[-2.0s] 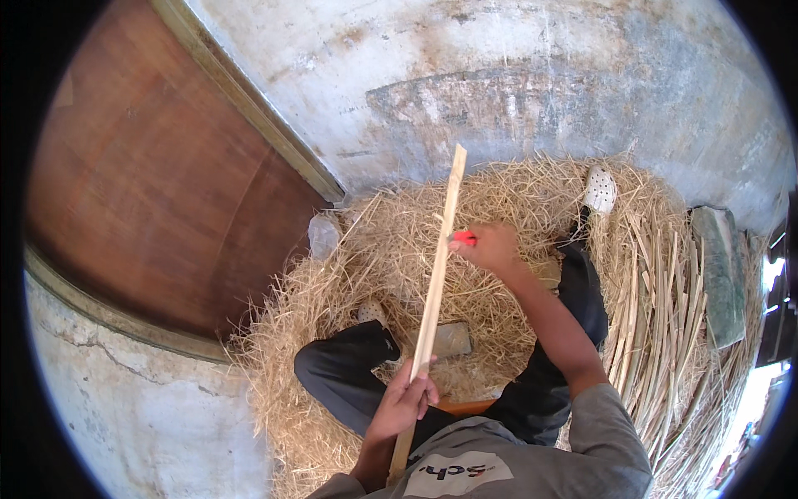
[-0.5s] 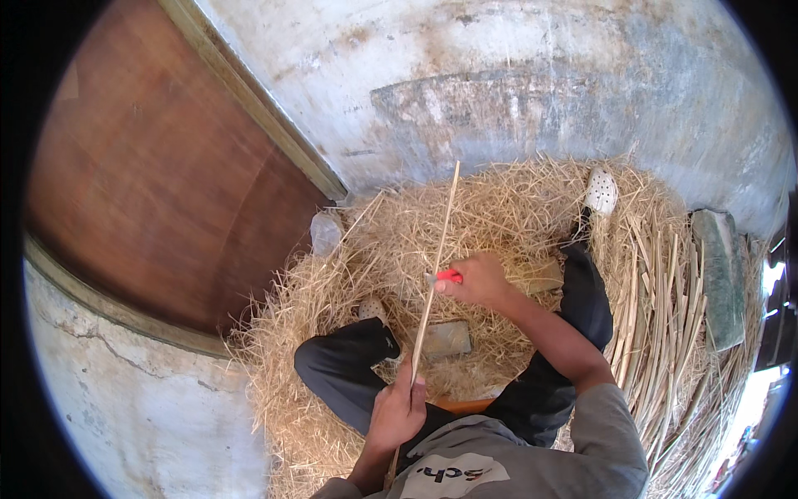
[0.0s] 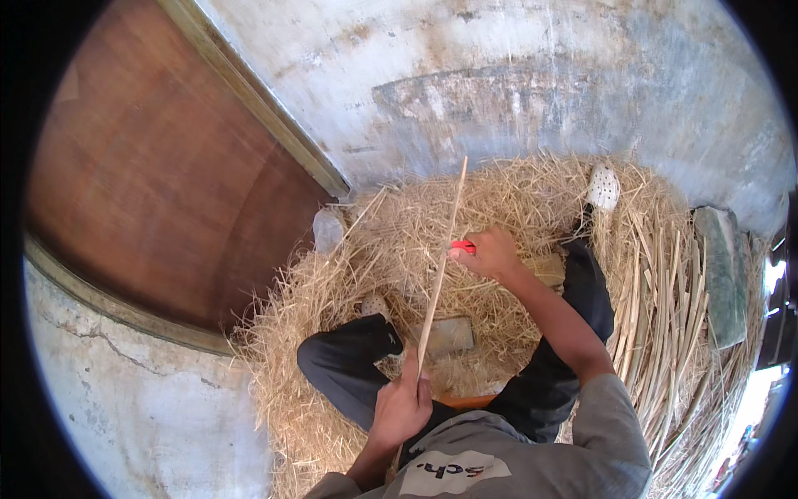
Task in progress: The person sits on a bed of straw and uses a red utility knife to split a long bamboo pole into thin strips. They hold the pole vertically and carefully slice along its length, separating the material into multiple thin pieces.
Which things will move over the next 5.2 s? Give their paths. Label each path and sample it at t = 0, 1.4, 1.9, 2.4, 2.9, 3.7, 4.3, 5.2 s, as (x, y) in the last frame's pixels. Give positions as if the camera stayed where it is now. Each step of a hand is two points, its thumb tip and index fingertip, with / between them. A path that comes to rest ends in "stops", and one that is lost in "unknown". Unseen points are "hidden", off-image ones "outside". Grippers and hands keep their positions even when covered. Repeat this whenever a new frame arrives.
long flat bamboo strip: (429, 318) (432, 320) (426, 320) (433, 325) (435, 326) (426, 322) (432, 326) (407, 318)
red utility knife: (469, 247) (467, 256) (461, 261) (478, 231) (520, 178) (462, 265) (477, 234) (474, 236)
left hand: (423, 377)/(413, 350) (425, 379)/(424, 355) (421, 382)/(412, 358) (431, 391)/(423, 365) (424, 400)/(431, 380) (423, 382)/(411, 356) (429, 390)/(419, 365) (400, 364)/(418, 352)
right hand: (447, 260)/(472, 251) (443, 269)/(468, 259) (440, 274)/(467, 267) (464, 226)/(484, 236) (509, 181)/(521, 203) (442, 269)/(470, 263) (463, 231)/(488, 228) (454, 244)/(478, 243)

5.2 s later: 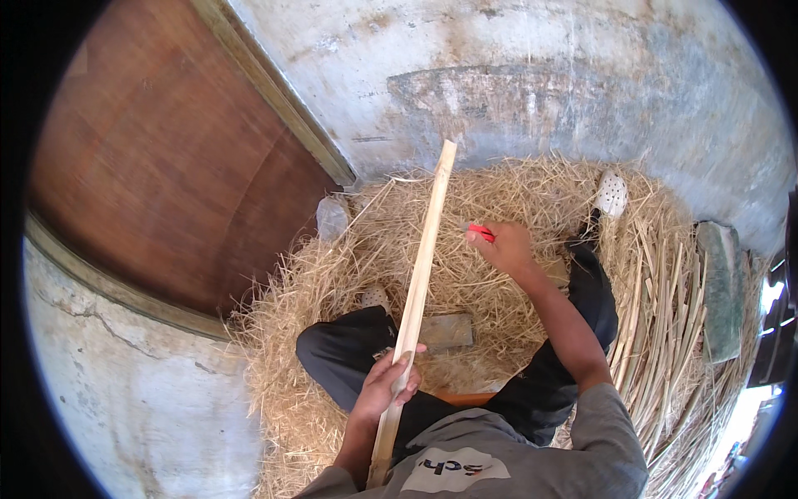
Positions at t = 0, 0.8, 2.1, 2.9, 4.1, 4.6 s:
long flat bamboo strip: (414, 312) (443, 330) (477, 338) (437, 310) (448, 331) (458, 337)
red utility knife: (485, 233) (534, 185) (563, 202) (526, 227) (501, 276) (530, 198)
left hand: (405, 358)/(423, 347) (423, 394)/(438, 387) (445, 399)/(458, 398) (421, 371)/(436, 377) (436, 369)/(452, 337) (445, 366)/(462, 342)
right hand: (465, 240)/(488, 241) (528, 187)/(539, 207) (548, 187)/(547, 188) (512, 226)/(513, 230) (470, 295)/(518, 279) (499, 210)/(535, 220)

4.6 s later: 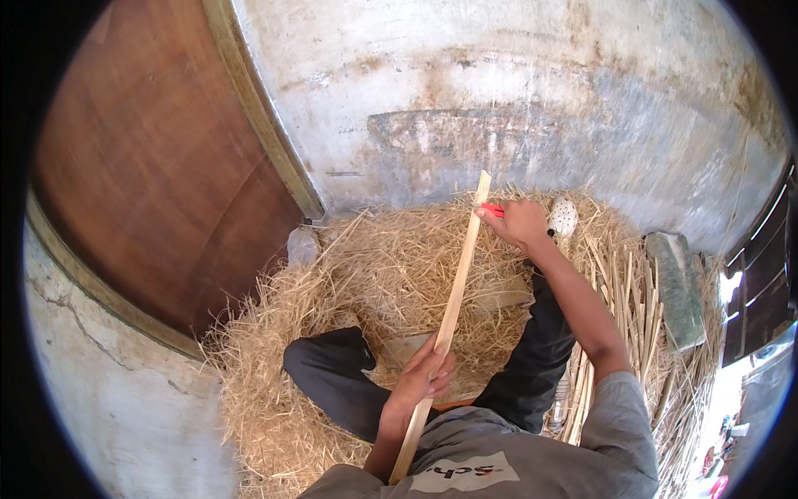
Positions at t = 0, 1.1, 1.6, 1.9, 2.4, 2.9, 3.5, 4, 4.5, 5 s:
long flat bamboo strip: (449, 324) (433, 328) (430, 316) (429, 330) (442, 347) (452, 346) (455, 344) (432, 340) (415, 325) (435, 323)
red utility knife: (496, 211) (476, 215) (473, 274) (466, 281) (475, 268) (488, 279) (550, 188) (473, 229) (490, 261) (475, 259)
left hand: (441, 349)/(451, 330) (427, 345)/(441, 329) (420, 338)/(438, 321) (424, 348)/(437, 329) (447, 356)/(441, 335) (455, 365)/(454, 341) (441, 387)/(442, 360) (430, 384)/(425, 354) (409, 357)/(422, 332) (429, 357)/(440, 334)
right hand: (473, 221)/(500, 231) (461, 221)/(489, 218) (459, 270)/(486, 272) (446, 293)/(474, 286) (456, 280)/(481, 270) (469, 281)/(493, 276) (526, 189)/(544, 205) (455, 238)/(479, 236) (473, 263)/(496, 267) (455, 272)/(487, 267)

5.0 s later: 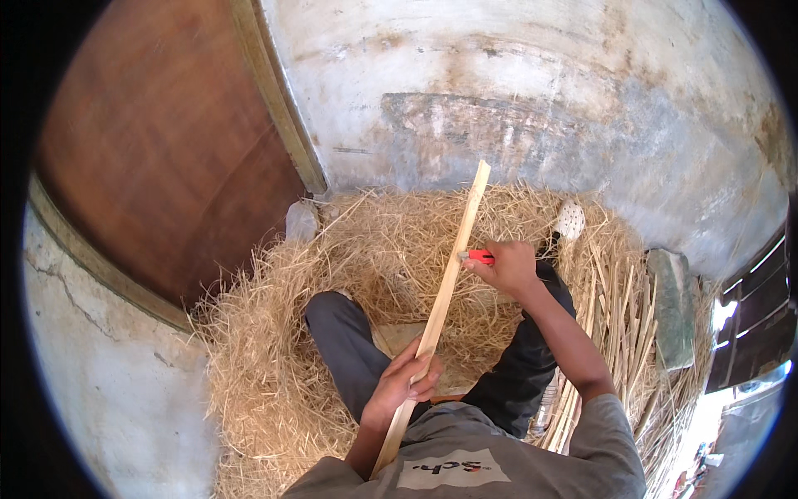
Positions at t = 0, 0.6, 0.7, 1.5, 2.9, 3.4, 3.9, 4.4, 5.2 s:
long flat bamboo strip: (436, 321) (462, 327) (461, 330) (464, 333) (432, 291) (410, 249) (389, 248) (419, 257) (434, 267)
red utility knife: (484, 257) (502, 276) (505, 275) (522, 252) (540, 251) (479, 255) (459, 223) (453, 209) (466, 206)
left hand: (426, 356)/(439, 332) (450, 369)/(452, 340) (451, 371)/(453, 341) (447, 377)/(444, 342) (432, 306)/(445, 296) (430, 199)/(436, 213) (405, 205)/(409, 225) (431, 242)/(425, 269) (445, 265)/(437, 282)
right hand: (462, 268)/(494, 266) (479, 290)/(507, 284) (482, 285)/(509, 280) (493, 268)/(514, 271) (535, 242)/(544, 264) (464, 250)/(483, 268) (443, 218)/(457, 232) (436, 210)/(460, 216) (453, 204)/(472, 214)

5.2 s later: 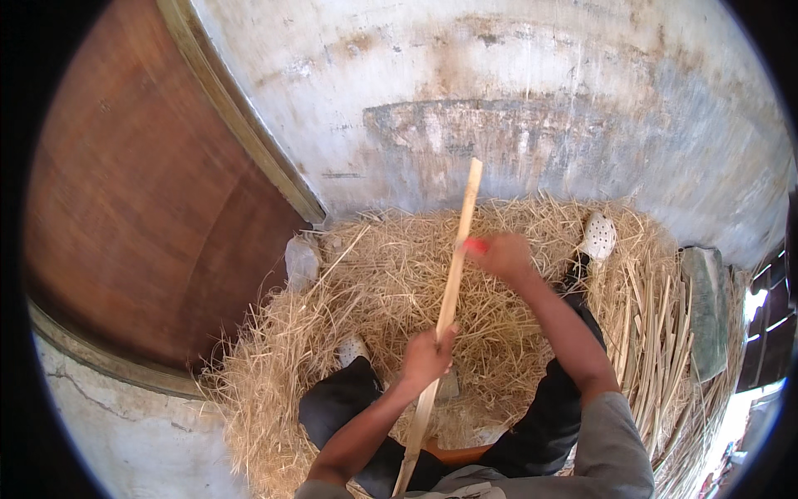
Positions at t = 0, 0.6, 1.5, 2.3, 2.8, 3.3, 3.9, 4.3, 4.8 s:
long flat bamboo strip: (444, 331) (454, 332) (439, 333) (450, 358) (387, 327) (287, 113) (359, 284) (447, 304) (479, 282)
red utility knife: (479, 247) (488, 250) (504, 255) (511, 210) (528, 219) (508, 224) (503, 256) (519, 251) (533, 245)
left hand: (457, 329)/(450, 344) (462, 336)/(447, 347) (458, 311)/(453, 334) (467, 343)/(460, 358) (397, 265)/(400, 289) outside/(271, 9) (313, 302)/(342, 267) (465, 385)/(462, 365) (399, 426)/(390, 410)
right hand: (461, 249)/(486, 253) (470, 260)/(497, 254) (486, 252)/(493, 250) (494, 204)/(496, 208) (509, 216)/(512, 211) (493, 225)/(493, 222) (486, 244)/(477, 250) (506, 233)/(505, 240) (516, 228)/(517, 234)

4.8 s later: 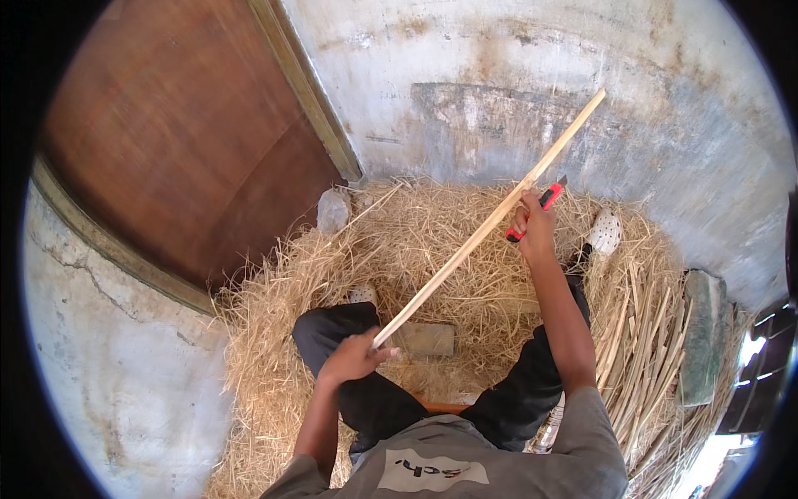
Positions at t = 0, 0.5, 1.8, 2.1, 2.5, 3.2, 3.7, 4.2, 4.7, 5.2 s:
long flat bamboo strip: (486, 228) (451, 274) (427, 336) (446, 335) (416, 316) (424, 315) (453, 318) (479, 299) (410, 300) (407, 318)
red utility knife: (537, 210) (522, 204) (473, 267) (540, 208) (500, 290) (469, 248) (526, 183) (605, 141) (440, 346) (415, 387)
left hand: (394, 347)/(389, 332) (400, 370)/(419, 373) (397, 422)/(401, 415) (397, 447)/(403, 437) (388, 412)/(402, 410) (384, 428)/(393, 423) (390, 444)/(398, 439) (390, 444)/(395, 435) (375, 404)/(399, 405) (382, 405)/(396, 403)
right hand: (525, 193)/(526, 198) (502, 194)/(498, 197) (454, 281)/(484, 272) (527, 205)/(547, 221) (488, 282)/(506, 292) (457, 254)/(482, 247) (514, 182)/(538, 186) (597, 136)/(612, 158) (429, 344)/(444, 349) (397, 402)/(429, 385)

